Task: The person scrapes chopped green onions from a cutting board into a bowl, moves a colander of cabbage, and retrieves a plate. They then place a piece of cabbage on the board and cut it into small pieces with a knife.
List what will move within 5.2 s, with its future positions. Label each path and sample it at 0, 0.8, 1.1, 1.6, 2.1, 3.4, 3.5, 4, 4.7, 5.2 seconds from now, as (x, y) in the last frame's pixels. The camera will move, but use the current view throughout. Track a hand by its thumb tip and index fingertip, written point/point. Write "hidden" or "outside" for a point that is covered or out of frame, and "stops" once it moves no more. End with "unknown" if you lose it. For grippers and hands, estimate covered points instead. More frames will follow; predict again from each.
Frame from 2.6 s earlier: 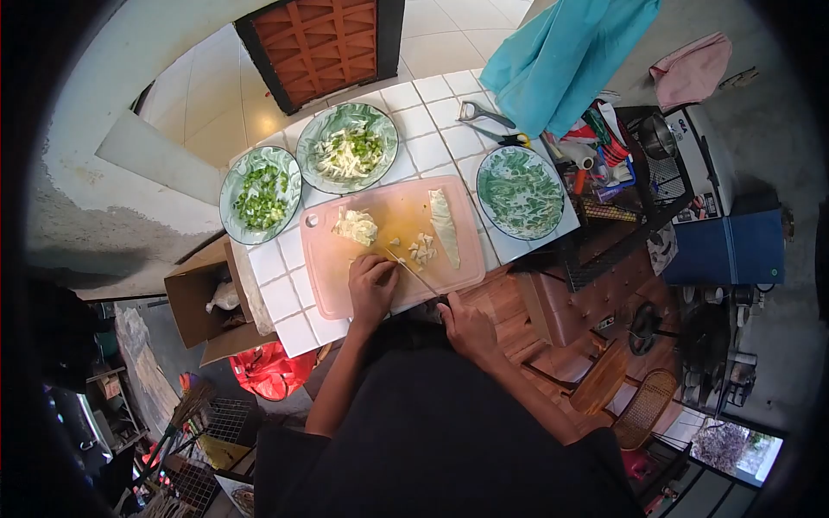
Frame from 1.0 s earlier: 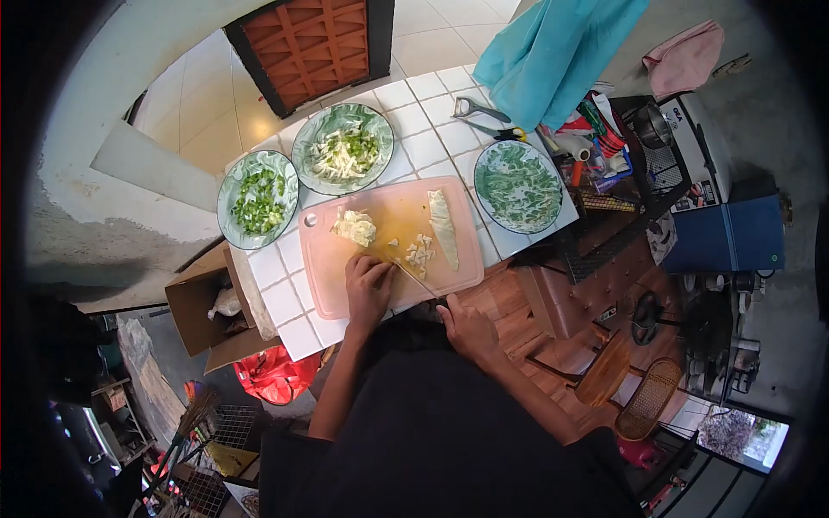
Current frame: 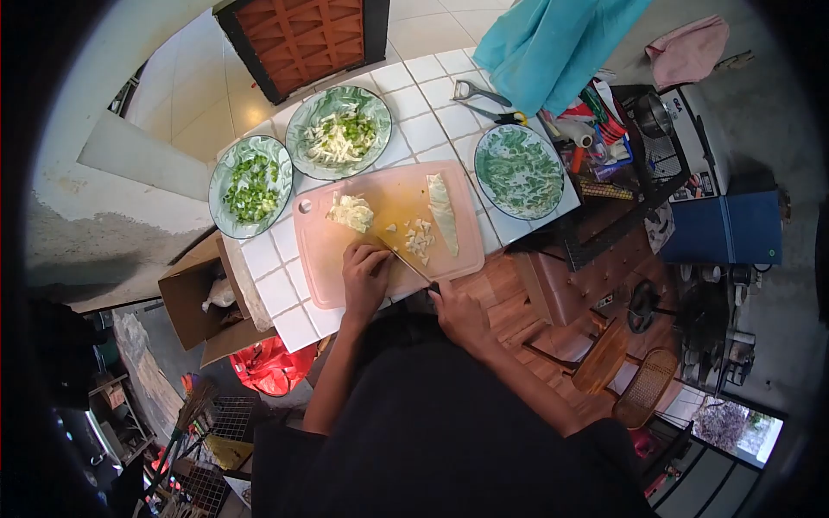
kitchen knife with black handle: (414, 269) (423, 273) (424, 271) (416, 263) (420, 267) (415, 266) (420, 270) (422, 272) (428, 275) (433, 268)

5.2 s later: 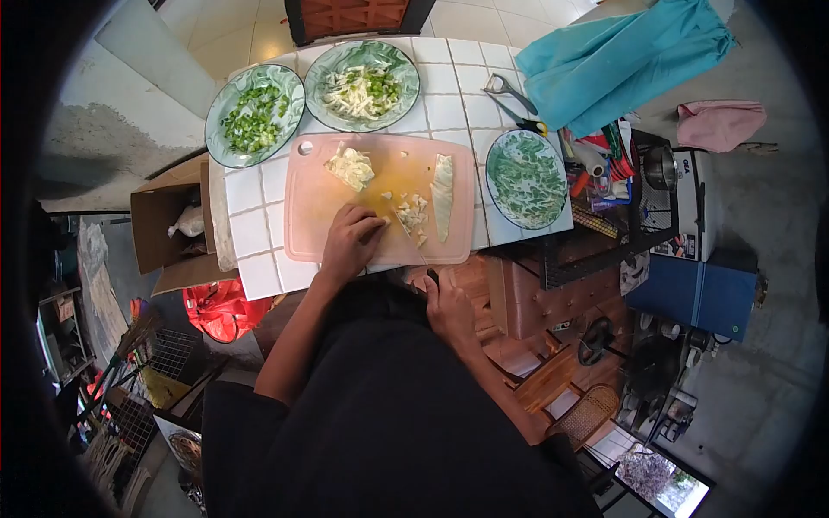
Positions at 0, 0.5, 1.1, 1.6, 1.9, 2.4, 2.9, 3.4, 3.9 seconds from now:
kitchen knife with black handle: (418, 249) (400, 240) (401, 242) (405, 249) (410, 254) (410, 254) (410, 253) (406, 249) (406, 248)
right hand: (428, 278)/(438, 285) (412, 271)/(424, 277) (414, 271)/(427, 277) (416, 275)/(429, 281) (422, 284)/(435, 290) (422, 282)/(433, 288) (421, 281)/(434, 286) (417, 277)/(430, 279) (415, 273)/(429, 278)

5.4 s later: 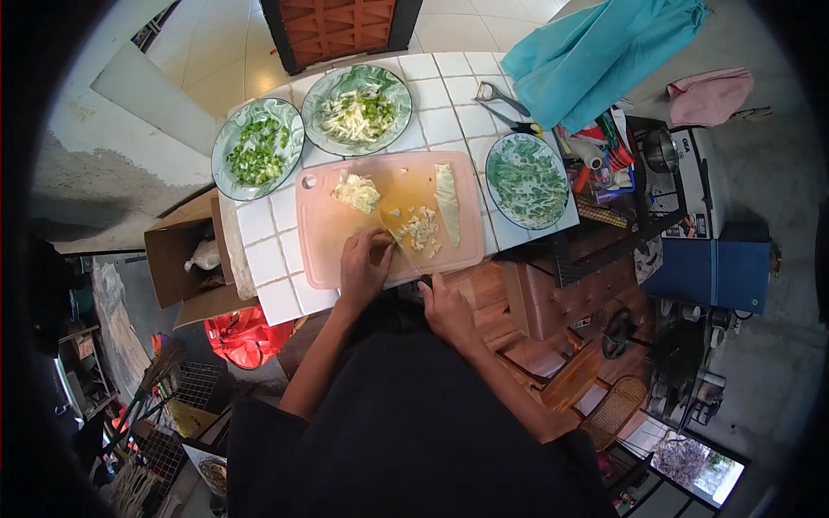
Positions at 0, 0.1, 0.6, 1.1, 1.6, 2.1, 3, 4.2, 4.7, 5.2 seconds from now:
kitchen knife with black handle: (409, 260) (418, 261) (419, 263) (411, 261) (458, 242) (478, 236) (542, 236) (444, 243) (455, 242) (477, 228)
chopped cabbage pieces: (418, 229) (418, 229) (418, 229) (418, 229) (418, 229) (428, 226) (537, 173) (555, 191) stops
left hand: (389, 246)/(383, 229) (387, 245)/(380, 228) (387, 247)/(380, 233) (387, 247)/(383, 234) (445, 251)/(434, 203) (436, 228)/(430, 224) (554, 164)/(536, 171) (415, 245)/(412, 222) (419, 200)/(420, 186) (421, 250)/(429, 236)
right hand: (424, 287)/(437, 293) (428, 290)/(439, 295) (427, 289)/(439, 295) (427, 286)/(440, 293) (466, 277)/(466, 283) (481, 267)/(478, 270) (529, 266)/(515, 273) (462, 271)/(462, 271) (473, 271)/(471, 276) (490, 260)/(484, 271)

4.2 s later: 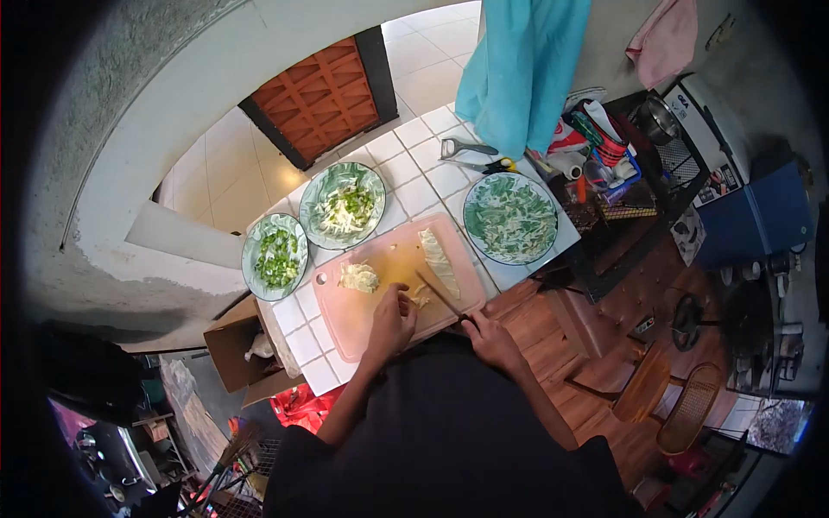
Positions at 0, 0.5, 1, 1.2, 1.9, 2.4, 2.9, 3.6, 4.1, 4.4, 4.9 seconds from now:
kitchen knife with black handle: (444, 300) (453, 298) (468, 280) (462, 281) (488, 282) (546, 273) (516, 272) (443, 309) (467, 291) (521, 248) (533, 251)
left hand: (414, 310)/(406, 291) (412, 270)/(409, 257) (424, 312)/(427, 298) (425, 319)/(428, 304) (412, 289)/(415, 286) (516, 217)/(514, 214) (434, 270)/(435, 259) (419, 306)/(415, 287) (418, 310)/(421, 300) (418, 313)/(426, 299) (417, 308)/(432, 288)
right hand: (466, 322)/(470, 321) (475, 319)/(477, 323) (487, 306)/(485, 317) (480, 306)/(478, 319) (500, 306)/(495, 318) (547, 301)/(533, 307) (525, 302)/(513, 311) (467, 327)/(471, 330) (484, 315)/(480, 328) (522, 284)/(523, 285) (534, 285)/(535, 283)

